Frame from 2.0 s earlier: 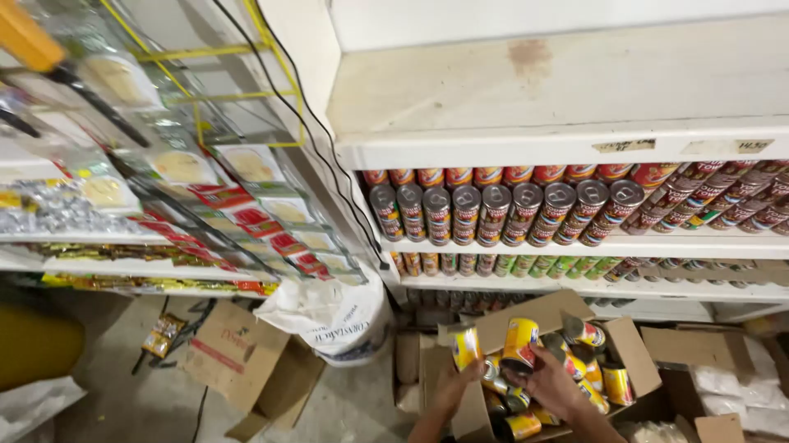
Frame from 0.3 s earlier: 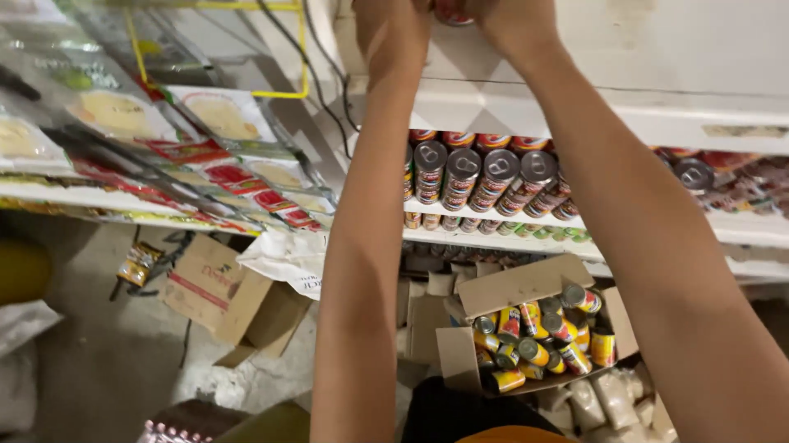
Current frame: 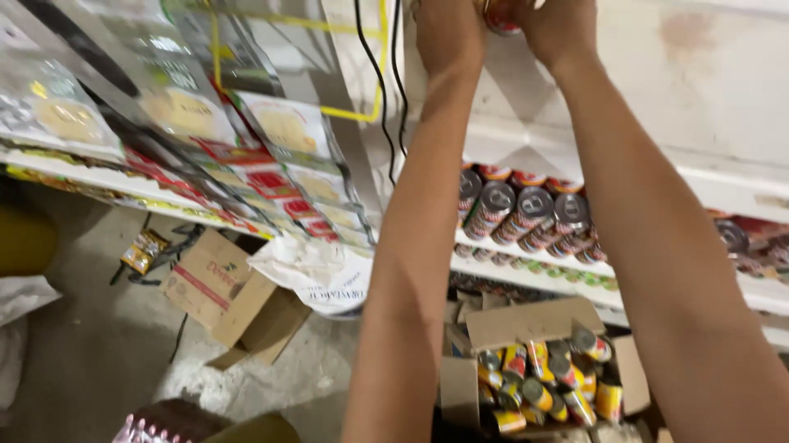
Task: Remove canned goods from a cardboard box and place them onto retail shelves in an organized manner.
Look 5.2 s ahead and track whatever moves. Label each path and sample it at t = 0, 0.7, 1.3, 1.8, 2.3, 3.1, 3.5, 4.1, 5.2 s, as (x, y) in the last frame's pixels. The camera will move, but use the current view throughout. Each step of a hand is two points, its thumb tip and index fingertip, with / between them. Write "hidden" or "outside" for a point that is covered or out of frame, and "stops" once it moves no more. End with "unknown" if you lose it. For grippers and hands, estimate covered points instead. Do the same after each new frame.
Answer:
left hand: (458, 2)/outside outside outside outside (522, 155)/(516, 113) (497, 388)/(500, 377) (493, 397)/(493, 388) (520, 371)/(492, 359) (474, 383)/(473, 351)

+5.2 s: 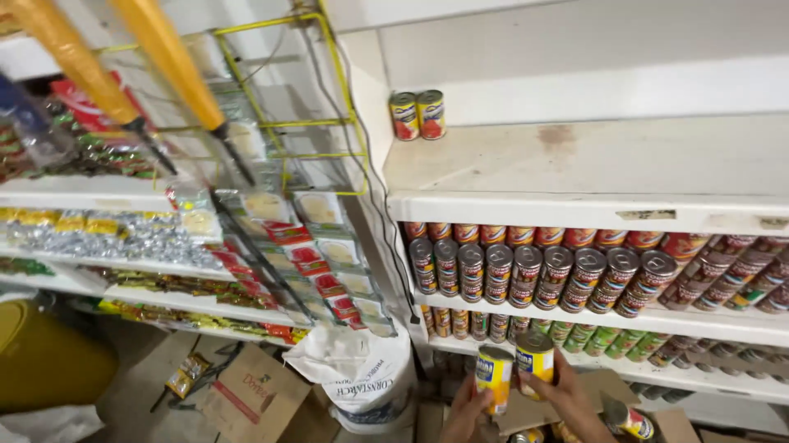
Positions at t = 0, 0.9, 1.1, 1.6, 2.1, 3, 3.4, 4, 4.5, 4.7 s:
yellow Argentina can: (493, 378) (446, 177) (437, 164) (432, 143) (404, 78) (391, 66) (390, 65) (390, 64) (394, 60) hidden
yellow Argentina can: (534, 363) (491, 175) (480, 165) (469, 148) (442, 96) (426, 79) (426, 79) (430, 78) (435, 70) hidden
left hand: (487, 389)/(485, 369) (468, 195)/(442, 173) (456, 181)/(422, 158) (447, 162)/(420, 142) (421, 103)/(394, 84) (400, 98)/(389, 69) (403, 100)/(389, 67) (428, 114)/(389, 68) (430, 113)/(394, 66) (433, 139)/(405, 110)
right hand: (527, 368)/(536, 346) (479, 186)/(505, 155) (474, 176)/(499, 145) (464, 165)/(485, 140) (438, 116)/(453, 86) (418, 103)/(437, 78) (419, 107)/(436, 81) (424, 103)/(439, 77) (430, 100)/(451, 73) (462, 92)/(472, 85)

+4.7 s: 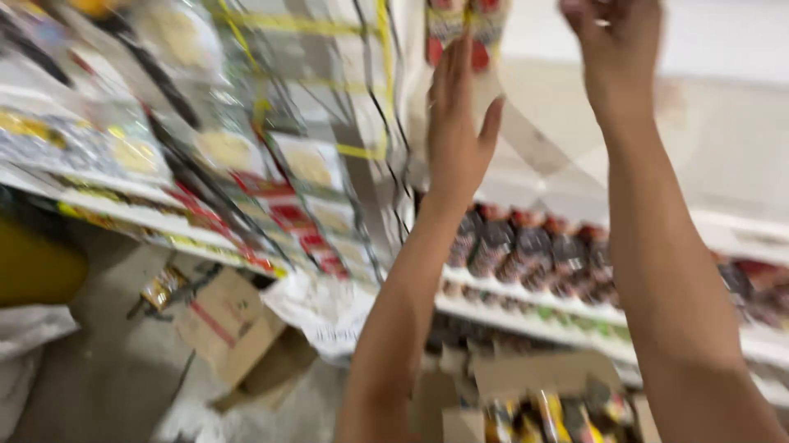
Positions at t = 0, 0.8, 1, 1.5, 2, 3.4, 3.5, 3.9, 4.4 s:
yellow Argentina can: hidden hidden hidden hidden hidden (487, 367) (496, 355) (522, 150) (509, 90)
yellow Argentina can: hidden hidden hidden hidden hidden (605, 374) (617, 354) (651, 164) (554, 86)
left hand: (500, 103)/(466, 48) outside/(485, 430) outside/(492, 436) outside/(487, 434) outside/(506, 416) (484, 363)/(484, 347) (500, 350)/(481, 314) (536, 173)/(482, 114) (514, 110)/(474, 41)
right hand: (567, 16)/(587, 4) (534, 415)/(537, 401) (531, 416)/(543, 410) (507, 442)/outside (519, 435)/outside (607, 392)/(579, 367) (601, 373)/(597, 346) (584, 208)/(630, 159) (534, 124)/(575, 84)

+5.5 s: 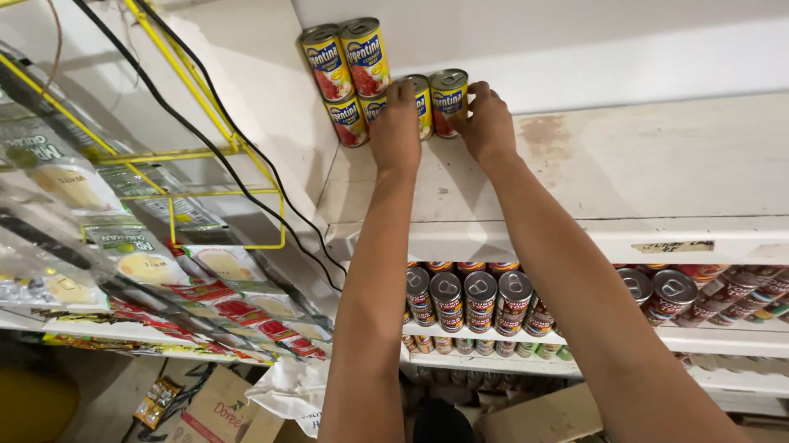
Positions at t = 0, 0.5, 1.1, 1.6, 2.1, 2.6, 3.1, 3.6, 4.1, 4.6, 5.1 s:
yellow Argentina can: (415, 106) (381, 115) stops
yellow Argentina can: (450, 102) (414, 114) stops
yellow Argentina can: hidden hidden outside outside outside outside outside (441, 299) (390, 174) (400, 131) (376, 53)
yellow Argentina can: hidden hidden hidden hidden hidden hidden (606, 440) (578, 291) (459, 170) (448, 134) (418, 37)
left hand: (405, 108)/(406, 87) (476, 248)/(461, 213) outside outside outside outside outside (459, 334)/(432, 290) (414, 200)/(371, 163) (411, 161)/(381, 125) (391, 75)/(351, 49)
right hand: (454, 121)/(471, 92) (527, 198)/(557, 154) outside outside outside outside outside/(590, 435) (561, 332)/(567, 302) (445, 209)/(483, 170) (439, 174)/(469, 142) (412, 77)/(432, 43)

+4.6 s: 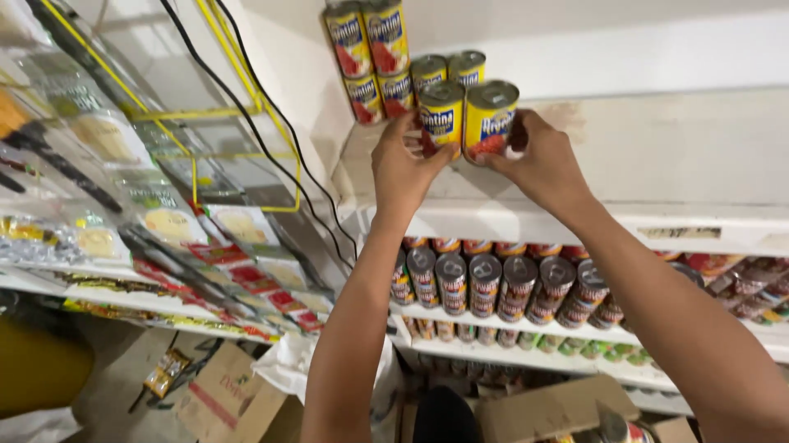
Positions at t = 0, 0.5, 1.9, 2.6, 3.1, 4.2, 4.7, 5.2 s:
yellow Argentina can: (441, 118) (420, 43) (425, 43) (426, 42) (427, 41) (434, 40) hidden hidden
yellow Argentina can: (489, 122) (462, 29) (469, 40) (469, 38) (470, 39) (477, 35) hidden hidden
left hand: (453, 146)/(425, 110) (435, 64)/(398, 39) (438, 83)/(404, 27) (435, 84)/(409, 29) (453, 104)/(429, 32) (436, 89)/(413, 32) (487, 237)/(469, 207) outside/(513, 430)
right hand: (479, 161)/(509, 131) (454, 67)/(474, 35) (457, 81)/(492, 28) (456, 87)/(491, 25) (459, 95)/(491, 29) (462, 83)/(500, 27) (620, 278)/(627, 257) outside

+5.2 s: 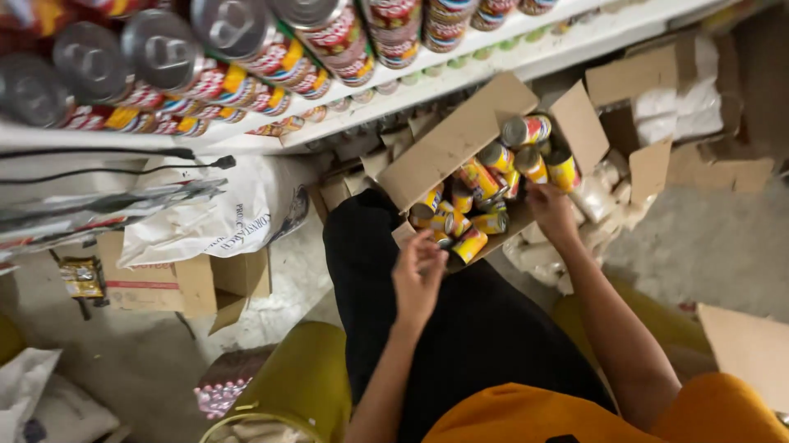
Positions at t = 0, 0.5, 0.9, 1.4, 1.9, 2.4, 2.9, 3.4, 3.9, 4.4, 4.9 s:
yellow Argentina can: (526, 129) (526, 129) (526, 129) (526, 129) (540, 124) (480, 215) (428, 242) (438, 250) (403, 216) outside hidden
yellow Argentina can: (562, 170) (562, 170) (562, 170) (562, 170) (562, 170) (562, 170) (549, 172) (526, 176) (516, 134) outside outside
left hand: (441, 253)/(427, 232) (468, 253)/(463, 232) (460, 256)/(459, 237) (463, 258)/(461, 239) (463, 259)/(461, 240) (435, 229)/(450, 228) (423, 246)/(435, 241) (435, 259)/(448, 247) (413, 236)/(398, 190) unknown
right hand: (528, 196)/(531, 184) (471, 199)/(494, 171) (508, 199)/(517, 187) (493, 170)/(516, 146) (515, 157)/(533, 132) (481, 234)/(477, 210) (538, 177)/(568, 167) (515, 196)/(531, 186) (555, 166)/(503, 129) unknown

